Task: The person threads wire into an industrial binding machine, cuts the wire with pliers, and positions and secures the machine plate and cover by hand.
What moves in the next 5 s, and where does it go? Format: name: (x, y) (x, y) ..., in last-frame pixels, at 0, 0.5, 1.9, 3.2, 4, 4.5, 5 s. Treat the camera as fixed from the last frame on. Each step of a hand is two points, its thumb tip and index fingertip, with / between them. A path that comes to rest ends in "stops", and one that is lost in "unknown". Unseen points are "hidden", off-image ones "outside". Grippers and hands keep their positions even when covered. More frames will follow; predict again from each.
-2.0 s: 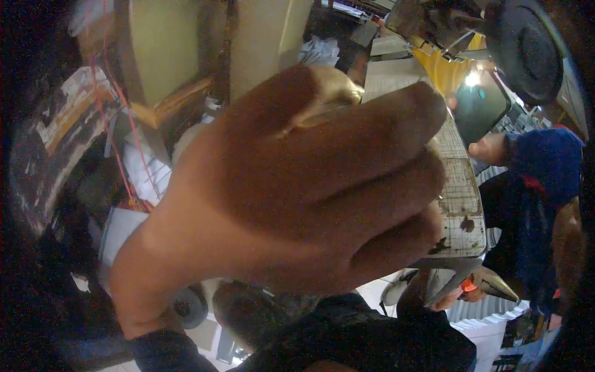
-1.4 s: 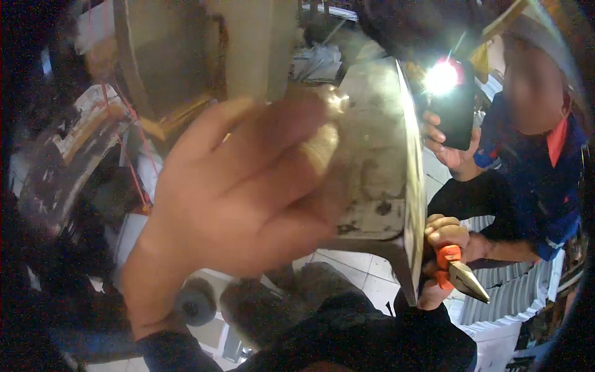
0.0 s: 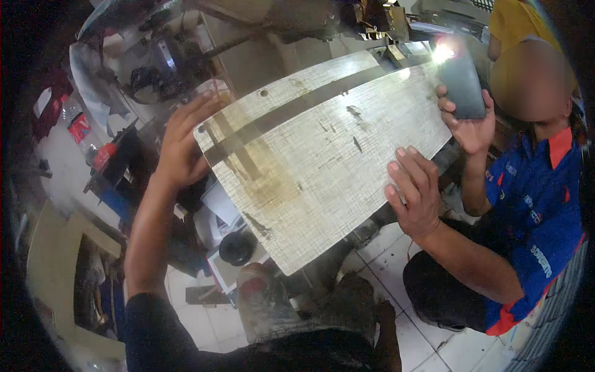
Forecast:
thin binding wire: hidden hidden (235, 48) (237, 49) (200, 50) (178, 52) hidden
left hand: (219, 142)/(223, 114) (228, 131)/(231, 102) (244, 149)/(237, 115) (248, 146)/(240, 122) (250, 164)/(250, 126) (143, 144)/(184, 100) (237, 236)/(231, 191)
right hand: (395, 190)/(395, 172) (370, 28)/(389, 40) (302, 249)/(306, 185) (306, 256)/(327, 197) (298, 262)/(303, 207) (294, 249)/(275, 184) (252, 134)/(280, 114)

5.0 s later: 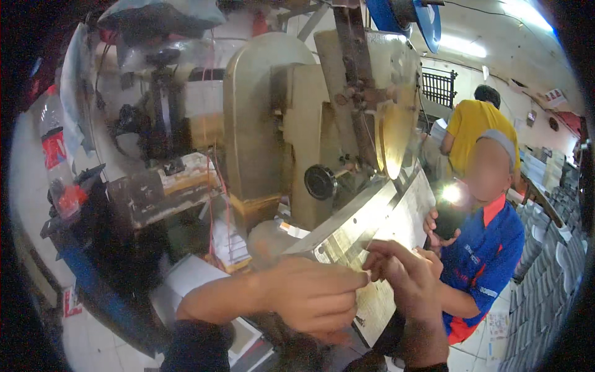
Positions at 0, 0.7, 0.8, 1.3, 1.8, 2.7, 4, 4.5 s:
small metal machine part: hidden hidden hidden hidden hidden (371, 172) (385, 185) (383, 185)
left hand: (347, 334)/(348, 306) (349, 251)/(353, 223) (349, 253)/(355, 230) (346, 256)/(355, 232) (343, 223)/(342, 206) (372, 196)/(365, 175) (382, 195)/(382, 178) (375, 189)/(375, 175)
right hand: (371, 268)/(366, 249) (391, 222)/(388, 227) (388, 225)/(387, 230) (381, 206)/(381, 194) (407, 188)/(418, 168) (384, 218)/(383, 202) (378, 257)/(377, 251) (375, 250)/(376, 242)

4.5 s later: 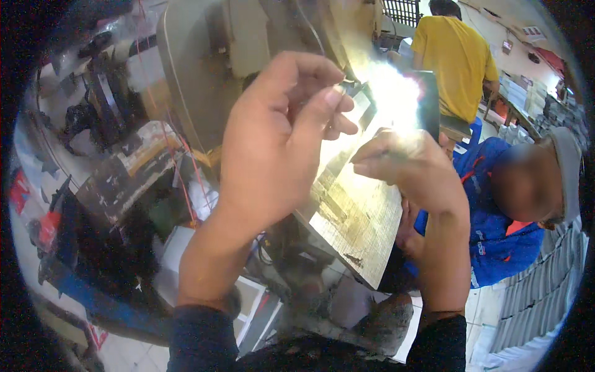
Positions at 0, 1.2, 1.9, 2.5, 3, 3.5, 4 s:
left hand: (338, 91)/(336, 76) (336, 122)/(333, 105) (302, 192)/(294, 160) (320, 226)/(312, 198) (314, 225)/(314, 203) (297, 215)/(294, 195) (308, 222)/(308, 200)
right hand: (358, 175)/(356, 165) (356, 126)/(350, 106) (370, 100)/(369, 93) (377, 97)/(378, 89) (393, 107)/(398, 102) (385, 96)/(387, 87) (374, 101)/(379, 94)

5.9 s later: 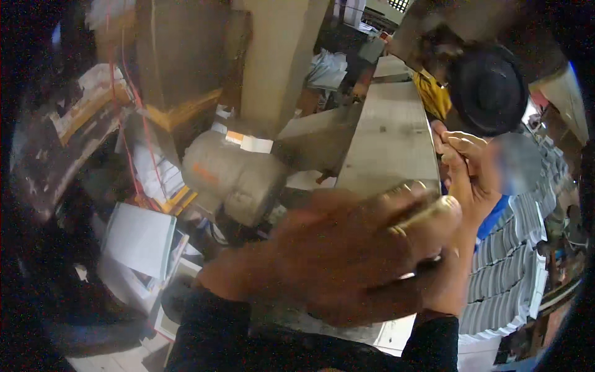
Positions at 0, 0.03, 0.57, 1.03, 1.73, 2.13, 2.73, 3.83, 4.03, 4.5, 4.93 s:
thin binding wire: hidden hidden (481, 67) (487, 67) (500, 70) (504, 43) (490, 53) hidden hidden hidden hidden
small metal machine part: hidden hidden hidden (463, 243) (476, 242) hidden hidden hidden hidden hidden hidden
left hand: (410, 278)/(428, 262) (407, 275)/(427, 263) (497, 229)/(495, 196) (498, 203)/(485, 186) (502, 196)/(489, 174) (501, 191)/(487, 167) (500, 182)/(487, 156) (531, 168)/(503, 136) (522, 187)/(505, 152) (532, 178)/(513, 141) (534, 131)/(507, 100)
right hand: (446, 149)/(454, 141) (444, 150)/(450, 144) (450, 221)/(459, 211) (431, 188)/(447, 179) (446, 183)/(445, 169) (445, 165)/(436, 142) (455, 164)/(449, 149) (454, 183)/(464, 173) (459, 182)/(456, 167) (460, 164)/(453, 141) (456, 143)/(453, 123)

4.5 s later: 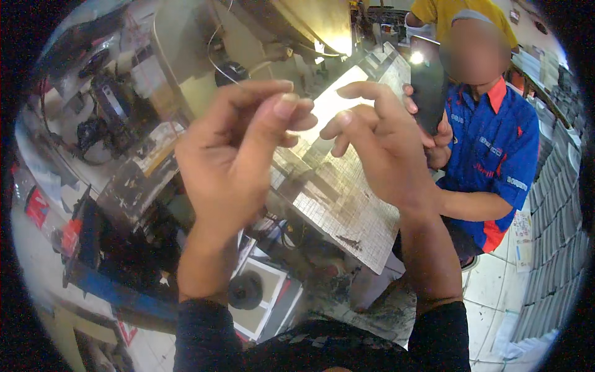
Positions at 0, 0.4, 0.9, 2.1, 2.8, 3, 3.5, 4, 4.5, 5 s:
thin binding wire: (210, 56) (220, 34) (226, 62) hidden hidden hidden hidden (316, 50) (335, 16) hidden
left hand: (283, 97)/(282, 87) (301, 61)/(296, 59) (297, 86)/(292, 79) (323, 179)/(320, 163) (334, 197)/(328, 176) (329, 196)/(321, 179) (334, 199)/(330, 184) (324, 194)/(318, 183) (326, 197)/(319, 183) (330, 199)/(320, 182)
right hand: (342, 116)/(336, 103) (342, 102)/(340, 90) (333, 123)/(333, 97) (367, 60)/(373, 61) (365, 56)/(374, 55) (350, 87)/(357, 82) (364, 146)/(380, 140) (348, 189)/(338, 171) (344, 95)/(344, 86) (351, 89)/(352, 83)

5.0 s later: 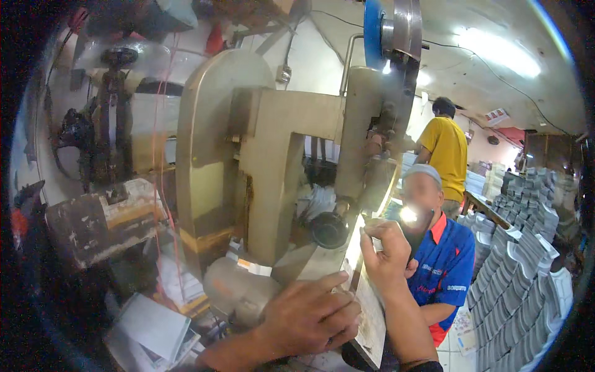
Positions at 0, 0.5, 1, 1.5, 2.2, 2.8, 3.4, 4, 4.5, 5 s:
left hand: (354, 318)/(358, 307) (356, 322)/(357, 309) (357, 322)/(356, 310) (355, 322)/(354, 310) (355, 321)/(355, 310) (341, 316)/(348, 306) (327, 311)/(335, 304) (340, 313)/(344, 303) (352, 330)/(358, 311) (356, 332)/(358, 320)
right hand: (363, 236)/(368, 233) (363, 240)/(367, 239) (366, 238)/(369, 235) (364, 241)/(368, 239) (368, 236)/(370, 233) (359, 243)/(361, 238) (351, 251)/(359, 249) (357, 246)/(366, 243) (374, 225)/(380, 222) (380, 227)/(385, 221)

